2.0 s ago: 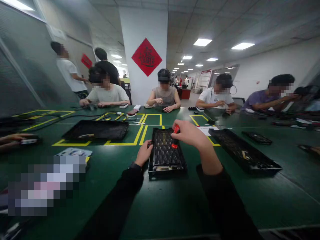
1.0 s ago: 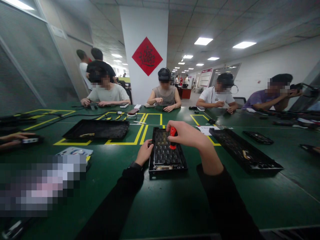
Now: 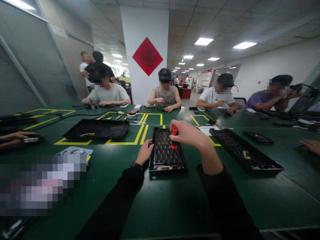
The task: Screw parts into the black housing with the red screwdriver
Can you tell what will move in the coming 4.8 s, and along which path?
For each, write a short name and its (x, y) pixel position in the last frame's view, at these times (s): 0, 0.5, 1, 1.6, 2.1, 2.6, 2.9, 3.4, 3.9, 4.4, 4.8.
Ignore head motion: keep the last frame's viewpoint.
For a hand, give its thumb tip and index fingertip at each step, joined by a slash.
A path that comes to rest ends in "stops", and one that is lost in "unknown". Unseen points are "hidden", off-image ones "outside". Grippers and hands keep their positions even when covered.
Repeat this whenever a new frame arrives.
right hand: (173, 136)/(172, 132) (172, 136)/(172, 132) (171, 136)/(173, 131) (169, 132)/(174, 131) (169, 131)/(174, 131) (169, 135)/(172, 130) (171, 136)/(170, 132) stops

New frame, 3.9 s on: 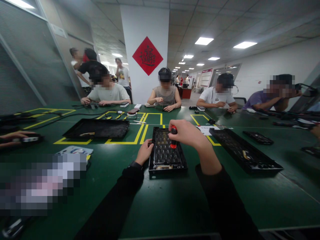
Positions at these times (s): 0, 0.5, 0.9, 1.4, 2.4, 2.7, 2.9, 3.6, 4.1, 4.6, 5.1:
left hand: (153, 144)/(153, 140) (153, 144)/(153, 140) (153, 144)/(153, 140) (153, 143)/(153, 140) (152, 143)/(154, 139) (171, 149)/(174, 147) (175, 156)/(178, 154) (174, 154)/(173, 154) (173, 158)/(175, 158) stops
right hand: (171, 135)/(171, 131) (172, 135)/(172, 131) (172, 134)/(174, 133) (174, 134)/(173, 132) (173, 135)/(171, 132) (173, 135)/(171, 132) (173, 133)/(172, 129) (171, 149)/(172, 143) (173, 147)/(172, 146) (170, 148)/(170, 149) (172, 148)/(171, 149)

